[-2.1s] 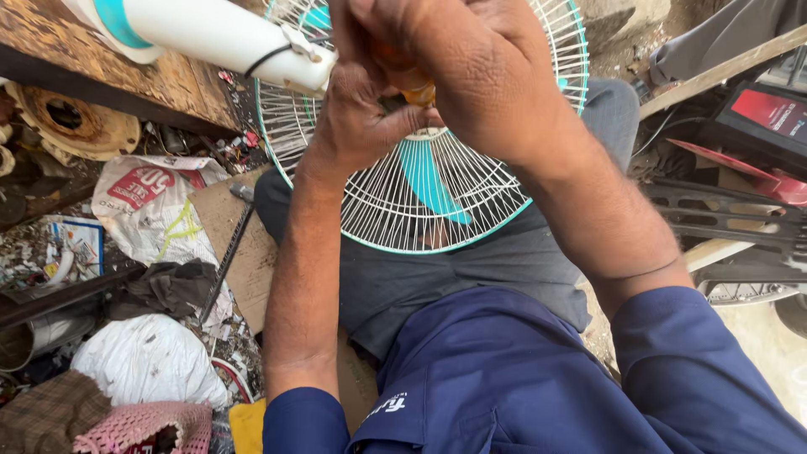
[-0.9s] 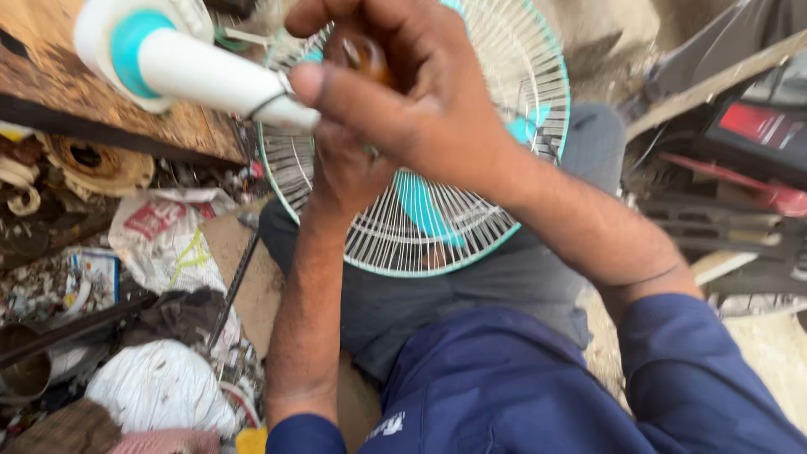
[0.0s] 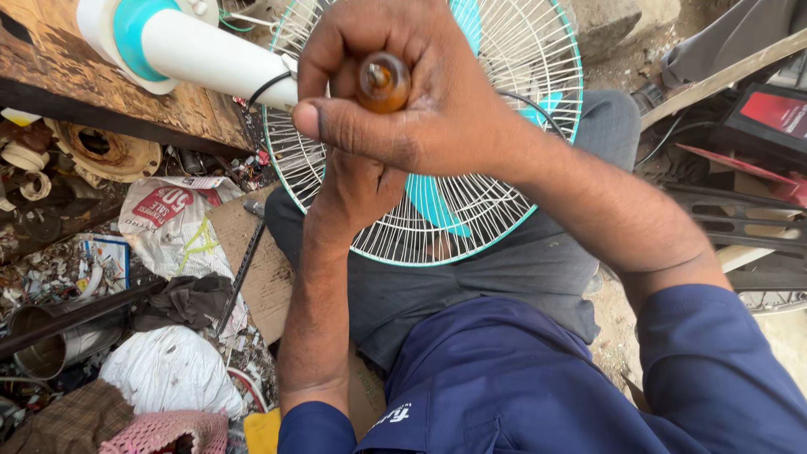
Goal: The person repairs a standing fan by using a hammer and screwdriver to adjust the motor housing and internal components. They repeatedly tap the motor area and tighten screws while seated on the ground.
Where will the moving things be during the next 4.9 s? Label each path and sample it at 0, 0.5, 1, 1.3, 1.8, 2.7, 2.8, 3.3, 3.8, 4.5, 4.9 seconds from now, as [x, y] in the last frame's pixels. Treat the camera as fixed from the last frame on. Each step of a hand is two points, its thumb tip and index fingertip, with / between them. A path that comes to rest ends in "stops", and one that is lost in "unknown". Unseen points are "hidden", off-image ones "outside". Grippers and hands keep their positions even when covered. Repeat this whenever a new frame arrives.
white and turquoise fan: [393, 116] [399, 116] [400, 102] [409, 100] [409, 99] [393, 101] stops
left hand: [418, 146]/[395, 101] [426, 139]/[383, 86] [418, 132]/[415, 138] [417, 126]/[426, 131] [436, 136]/[429, 124] [430, 122]/[422, 127] [444, 135]/[422, 127] [431, 121]/[421, 125] [433, 107]/[428, 108] [437, 120]/[423, 126] [446, 135]/[426, 117]
right hand: [331, 134]/[336, 107] [323, 125]/[321, 82] [515, 228]/[511, 211] [487, 290]/[498, 283] [482, 281]/[493, 275] [479, 272]/[497, 273] stops

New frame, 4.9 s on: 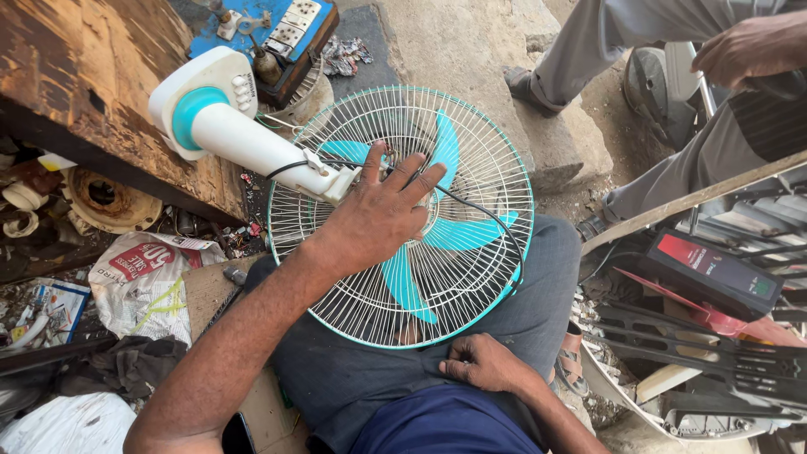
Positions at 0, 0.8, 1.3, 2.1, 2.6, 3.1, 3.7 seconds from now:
left hand: [418, 239]/[403, 223] [407, 226]/[400, 224] [410, 222]/[393, 231] [98, 117]/[86, 111] unknown
right hand: [442, 368]/[457, 372] [442, 366]/[458, 371] [442, 367]/[458, 371] [449, 346]/[463, 354] [449, 347]/[462, 354] [461, 373]/[472, 374] [497, 309]/[508, 291]

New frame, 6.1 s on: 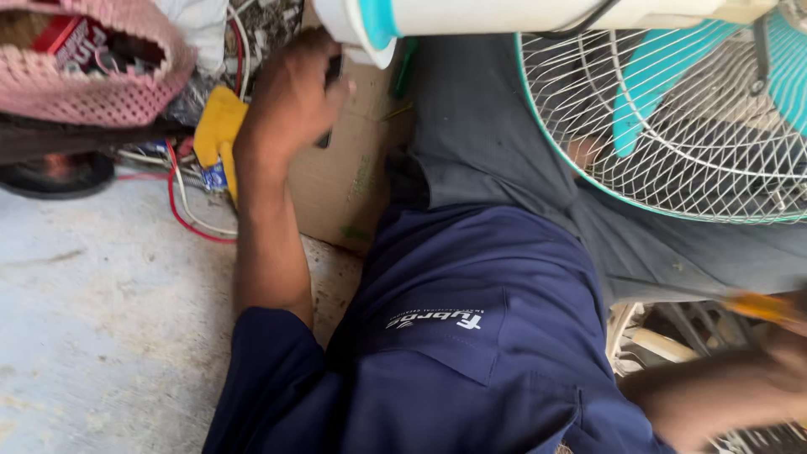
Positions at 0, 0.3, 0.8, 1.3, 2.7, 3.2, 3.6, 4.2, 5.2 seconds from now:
orange-handled screwdriver: hidden [690, 255] [690, 262] [664, 204] [528, 151] [522, 92] [512, 71] [509, 61] [548, 83]
metal claw hammer: hidden hidden hidden hidden outside [103, 20] [188, 4] [211, 6] [233, 6]
left hand: [357, 90]/[344, 66] [402, 76]/[393, 45] [403, 43]/[405, 6] [405, 113]/[414, 96] outside [126, 44]/[111, 4] [236, 45]/outside [264, 59]/outside [298, 71]/[291, 34]

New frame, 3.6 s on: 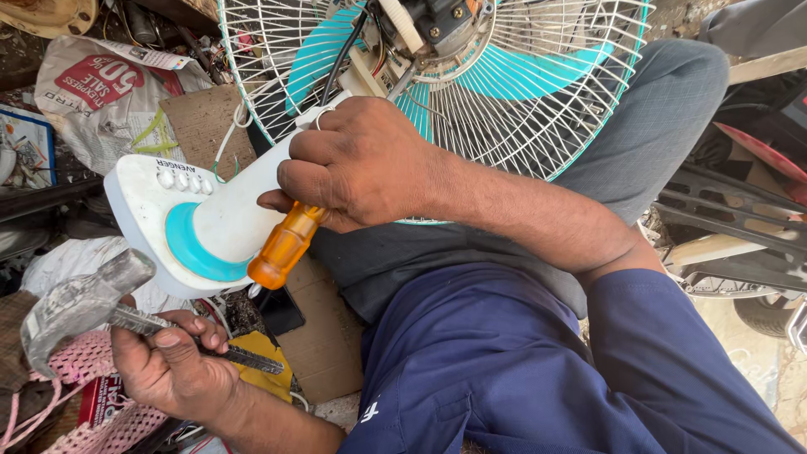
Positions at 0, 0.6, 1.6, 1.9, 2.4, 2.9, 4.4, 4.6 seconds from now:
orange-handled screwdriver: [300, 224] [290, 225] [310, 223] [314, 224] [341, 206] [348, 197] [373, 200] [374, 201]
metal claw hammer: [136, 322] [148, 314] [160, 304] [164, 306] [141, 447] [219, 312] [223, 366] [214, 363]
left hand: [162, 330]/[137, 299] [181, 325]/[159, 295] [201, 316]/[191, 296] [206, 320]/[172, 302] outside/[124, 438] [248, 324]/[235, 313] [276, 351]/[226, 335] [269, 351]/[212, 336]
right hand: [271, 209]/[317, 184] [261, 207]/[308, 184] [282, 224]/[317, 183] [290, 226]/[315, 186] [353, 214]/[353, 175] [327, 204]/[349, 167] [322, 179]/[389, 160] [319, 177]/[385, 158]

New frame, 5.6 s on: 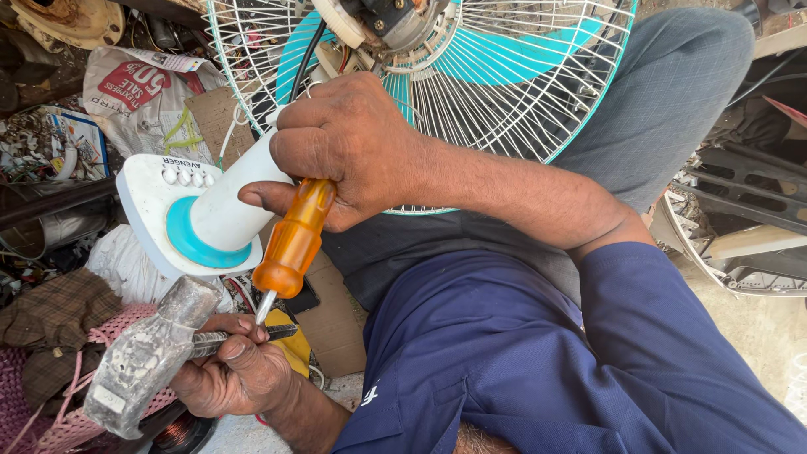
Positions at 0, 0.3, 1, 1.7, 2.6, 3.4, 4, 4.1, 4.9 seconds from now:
orange-handled screwdriver: [305, 217] [302, 216] [320, 187] [310, 212] [305, 211] [298, 195] [395, 276] [462, 252] [502, 229]
metal claw hammer: [180, 348] [182, 346] [142, 453] [131, 385] [154, 359] [221, 295] [118, 285] [187, 243] [284, 220]
left hand: [231, 339]/[168, 334] [232, 338]/[172, 327] [195, 435]/[156, 421] [183, 370]/[126, 374] [204, 349]/[153, 337] [238, 314]/[223, 321] [161, 293]/[115, 284] [199, 240]/[170, 223] [250, 180]/[241, 166]
right hand: [250, 199]/[319, 171] [250, 200]/[320, 172] [264, 170]/[333, 154] [269, 181]/[326, 169] [262, 184]/[318, 169] [253, 162]/[305, 159] [396, 270]/[411, 243] [466, 267]/[470, 241] [508, 243]/[505, 216]

